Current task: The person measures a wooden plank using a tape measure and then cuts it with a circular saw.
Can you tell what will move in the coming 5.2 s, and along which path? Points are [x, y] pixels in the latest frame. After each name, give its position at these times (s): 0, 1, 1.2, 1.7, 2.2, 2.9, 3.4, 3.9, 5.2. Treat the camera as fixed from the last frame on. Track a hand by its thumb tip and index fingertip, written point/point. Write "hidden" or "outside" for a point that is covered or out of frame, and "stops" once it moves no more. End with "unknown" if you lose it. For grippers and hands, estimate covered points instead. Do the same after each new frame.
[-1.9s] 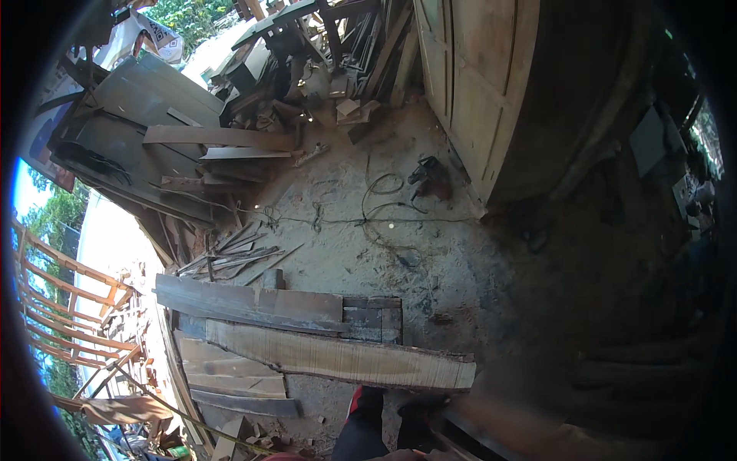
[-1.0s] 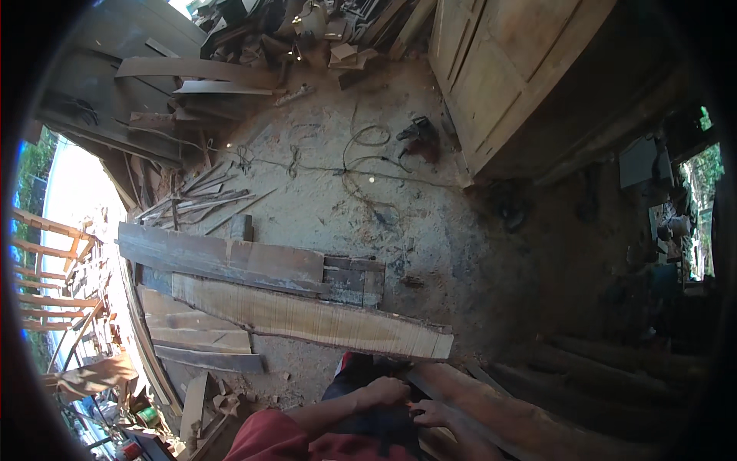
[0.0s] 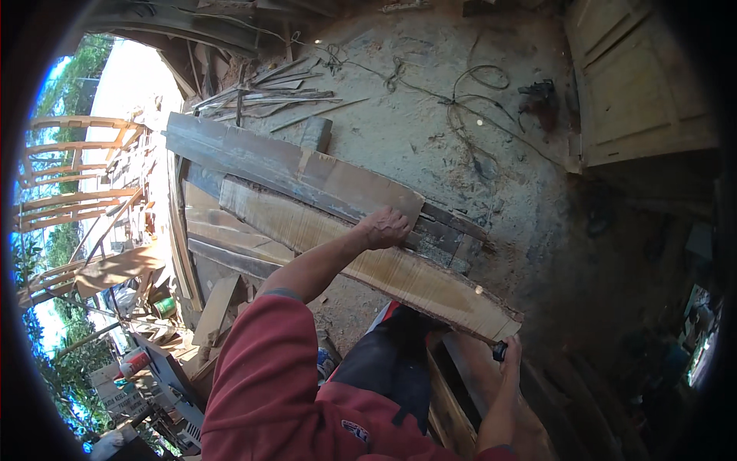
light live-edge wooden plank: [366, 263] [401, 235] [404, 234] [402, 230] [423, 254] [408, 258] [415, 263] [410, 258] [400, 227]
thin grey-brown template board: [288, 173] [315, 176] [317, 176] [334, 192] stops
red and grey corded circular saw: [539, 104] [539, 104] [539, 104] [539, 104] [539, 104] [539, 104] [543, 95] [547, 176] [506, 338]
black tape measure with orange pencil: [501, 349] [522, 332] [533, 315] [552, 277] [530, 309] hidden hidden hidden [529, 331]
left hand: [396, 235]/[397, 228] [451, 241]/[451, 226] [471, 238]/[462, 217] [474, 244]/[456, 227] [469, 239]/[445, 228] [489, 243]/[466, 233] [490, 236]/[468, 232] [488, 240]/[469, 233] [468, 225]/[460, 206]
right hand: [506, 338]/[510, 339] [520, 323]/[518, 321] [516, 327]/[523, 323] [538, 286]/[544, 286] [526, 316]/[531, 317] [514, 118]/[514, 116] [525, 115]/[524, 111] [549, 188]/[543, 172] [476, 365]/[484, 357]

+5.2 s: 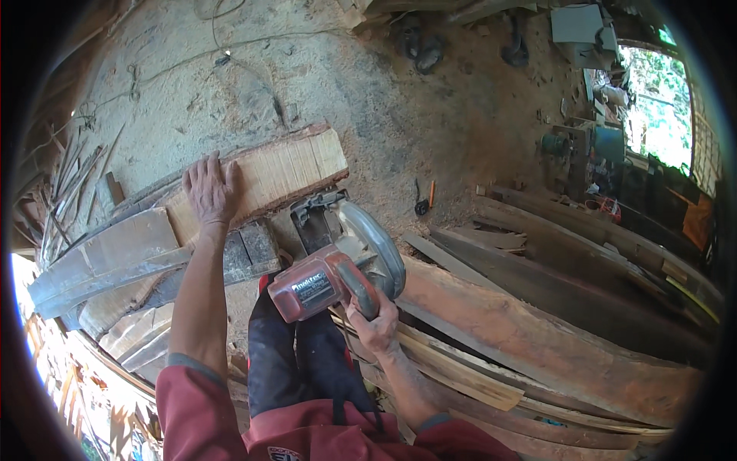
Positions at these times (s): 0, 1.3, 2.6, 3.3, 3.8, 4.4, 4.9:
light live-edge wooden plank: [187, 219] [187, 218] [197, 233] [207, 232] [210, 232] [195, 257] [161, 300]
red and grey corded circular saw: [340, 267] [314, 235] [280, 191] [253, 171] [235, 122] [404, 120] [434, 117]
left hand: [234, 162]/[215, 150] [237, 163]/[219, 153] [239, 167]/[223, 155] [246, 172]/[229, 156] [246, 186]/[230, 162] [244, 189]/[220, 166] [235, 191]/[210, 172]
right hand: [351, 306]/[355, 289] [324, 289]/[328, 269] [311, 254]/[315, 243] [303, 230]/[308, 217] [302, 174]/[308, 156] [415, 123]/[414, 114] [409, 138]/[411, 128]

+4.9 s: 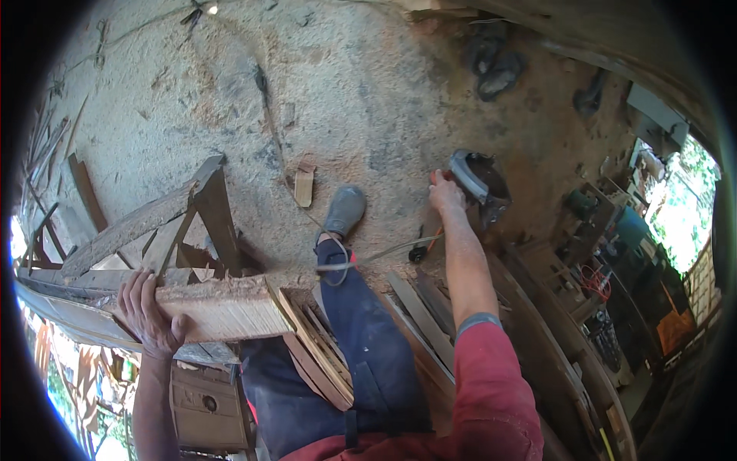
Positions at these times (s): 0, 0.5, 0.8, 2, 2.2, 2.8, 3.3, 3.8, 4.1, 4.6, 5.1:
light live-edge wooden plank: [127, 311] [131, 346] [177, 320] [93, 304] [103, 316] [96, 303] [90, 314] [116, 305] [129, 284] [114, 249] [89, 248]
thin grey-brown template board: [60, 311] [60, 311] [60, 311] [60, 311] [60, 311] [60, 311] [60, 311] [118, 371] [134, 358] [111, 375] [92, 371]
red and grey corded circular saw: [474, 190] [448, 187] stops
left hand: [183, 314]/[151, 275] [187, 325]/[153, 285] [202, 312]/[168, 276] [214, 267]/[189, 240] [228, 273]/[202, 250] [271, 380]/[273, 361] [84, 341]/[89, 325] [130, 369]/[137, 352] [143, 360]/[155, 343] [143, 376]/[147, 360] [131, 371]/[140, 360]
right hand: [432, 187]/[440, 171] [352, 177]/[352, 158] [318, 181]/[313, 176] outside unknown

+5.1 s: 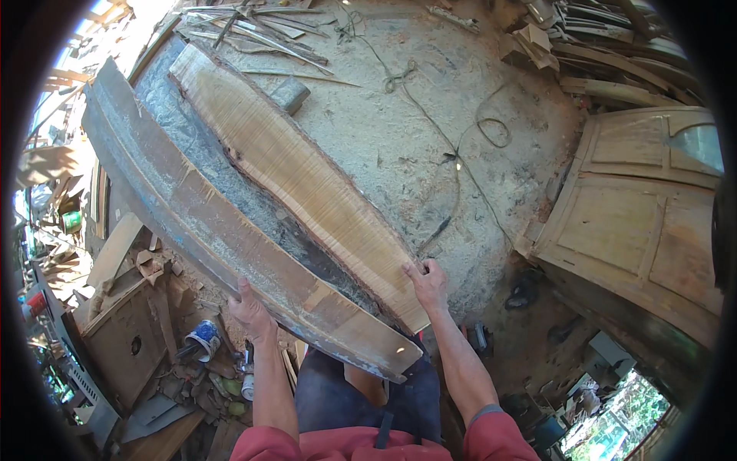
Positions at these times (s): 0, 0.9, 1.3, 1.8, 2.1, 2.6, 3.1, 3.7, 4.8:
light live-edge wooden plank: [299, 175] [297, 210] [300, 166] [301, 163] [301, 165] [305, 166] [334, 210] [314, 172] [321, 162]
thin grey-brown template board: [221, 233] [255, 238] [276, 200] [280, 195] [280, 197] [284, 196] [298, 221] [288, 196] [298, 192]
left hand: [242, 281]/[246, 281] [229, 241]/[243, 250] [276, 214]/[276, 221] [279, 213]/[280, 220] [278, 214]/[279, 221] [278, 213]/[280, 222] [274, 207]/[278, 220] [285, 207]/[281, 222] [330, 209]/[308, 162]
right hand: [406, 267]/[421, 269] [418, 341]/[422, 333] [436, 320]/[437, 317] [438, 321]/[441, 316] [438, 321]/[439, 317] [437, 322]/[439, 318] [436, 321]/[437, 318] [442, 316]/[444, 292] [455, 326]/[452, 304]

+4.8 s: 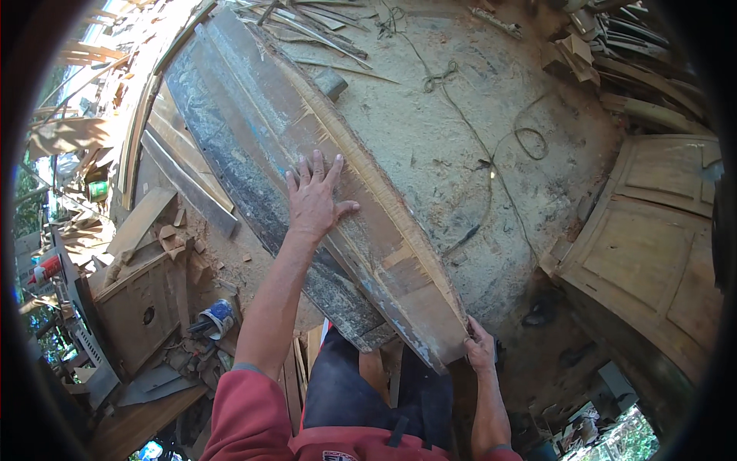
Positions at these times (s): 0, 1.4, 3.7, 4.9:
light live-edge wooden plank: [355, 156] [359, 171] [387, 201] [387, 201]
thin grey-brown template board: [328, 184] [322, 184] [347, 226] [357, 222]
red and grey corded circular saw: [497, 349] [497, 349] [505, 356] [510, 386]
left hand: [358, 206]/[340, 156] [342, 166]/[343, 153] [314, 191]/[298, 142] [320, 189]/[301, 136]
right hand: [468, 340]/[470, 317] [463, 342]/[467, 327] [483, 344]/[484, 341] [505, 412]/[513, 398]

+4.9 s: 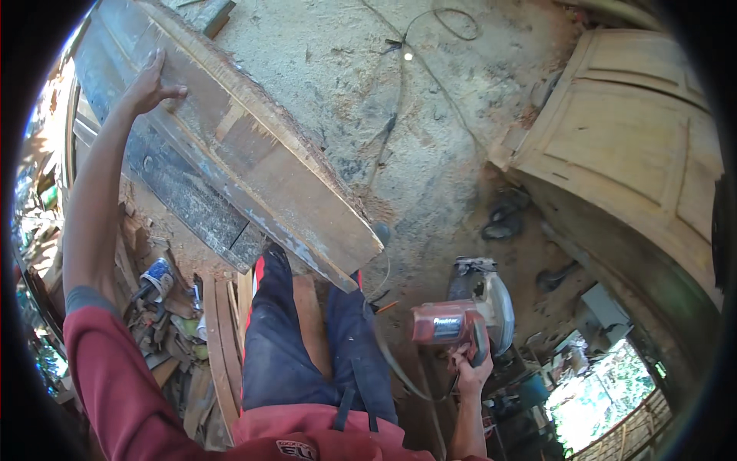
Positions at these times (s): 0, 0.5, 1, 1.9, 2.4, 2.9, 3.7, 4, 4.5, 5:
red and grey corded circular saw: [466, 313] [423, 313] [383, 301] [350, 268] [332, 254] [320, 243] [298, 219] [325, 240] [360, 270] [341, 249]
left hand: [181, 91]/[162, 48] [196, 93]/[171, 46] [199, 91]/[171, 46] [201, 93]/[171, 48] stops
right hand: [463, 350]/[473, 330] [415, 378]/[431, 358] [368, 368]/[397, 327] [336, 338]/[360, 293] [319, 326]/[343, 277] [305, 317]/[330, 265] [283, 293]/[309, 240] [314, 315]/[338, 266] [349, 341]/[372, 295] [327, 324]/[354, 275]

